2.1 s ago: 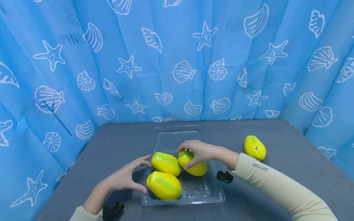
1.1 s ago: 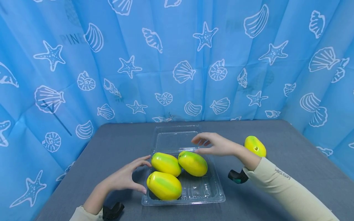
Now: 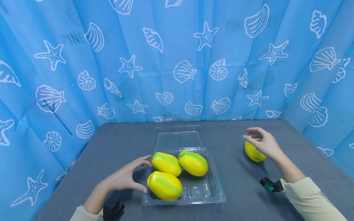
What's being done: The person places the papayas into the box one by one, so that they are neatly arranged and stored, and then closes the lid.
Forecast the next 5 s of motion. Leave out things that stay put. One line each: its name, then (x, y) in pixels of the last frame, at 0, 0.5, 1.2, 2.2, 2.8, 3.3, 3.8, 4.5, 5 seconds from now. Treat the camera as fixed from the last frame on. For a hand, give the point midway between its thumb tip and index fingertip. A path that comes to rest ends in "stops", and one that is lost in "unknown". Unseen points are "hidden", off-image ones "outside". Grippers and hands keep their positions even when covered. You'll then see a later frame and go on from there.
yellow-green papaya: (255, 150) (255, 150) (255, 150) (254, 147) (249, 144) (243, 144) (238, 145) (233, 146) (229, 147)
right hand: (249, 133) (259, 135) (260, 141) (258, 138) (252, 136) (245, 135) (239, 136) (234, 138) (231, 140)

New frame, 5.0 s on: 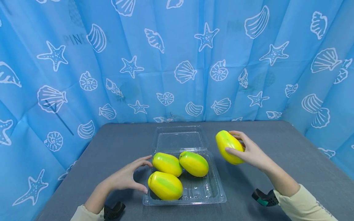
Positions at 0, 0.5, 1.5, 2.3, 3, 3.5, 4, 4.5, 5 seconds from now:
yellow-green papaya: (230, 147) (225, 151) (212, 164) (201, 179) (196, 186) stops
right hand: (231, 140) (226, 145) (212, 160) (202, 177) (196, 186) stops

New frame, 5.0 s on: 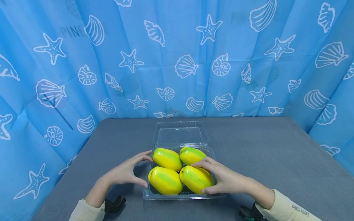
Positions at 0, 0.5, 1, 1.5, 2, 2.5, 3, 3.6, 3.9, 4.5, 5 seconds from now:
clear plastic clamshell box: (183, 161) (183, 161) (183, 161) (183, 161) (182, 163) (182, 162) (182, 158) (182, 156) stops
left hand: (154, 172) (148, 152) (150, 141) (155, 141) (155, 142) (155, 141) (153, 137) stops
right hand: (199, 177) (213, 148) (214, 139) (212, 138) (210, 139) (210, 138) (211, 136) (212, 135) stops

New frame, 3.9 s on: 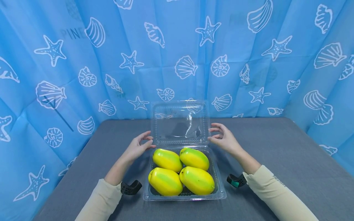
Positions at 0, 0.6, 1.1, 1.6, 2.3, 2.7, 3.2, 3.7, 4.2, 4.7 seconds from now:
clear plastic clamshell box: (183, 152) (183, 151) (183, 151) (183, 152) (183, 156) (183, 159) (183, 163) (183, 166) (183, 169) (183, 170)
left hand: (155, 137) (155, 136) (154, 136) (154, 137) (152, 138) (151, 138) (151, 141) (150, 143) (148, 150) (147, 158)
right hand: (214, 132) (214, 131) (214, 132) (216, 133) (219, 134) (220, 134) (220, 138) (221, 143) (224, 149) (225, 161)

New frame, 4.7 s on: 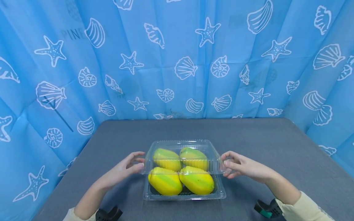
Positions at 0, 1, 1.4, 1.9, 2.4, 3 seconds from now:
left hand: (147, 158) (148, 175) (149, 176) (150, 179) stops
right hand: (225, 161) (227, 180) (226, 181) (224, 184) stops

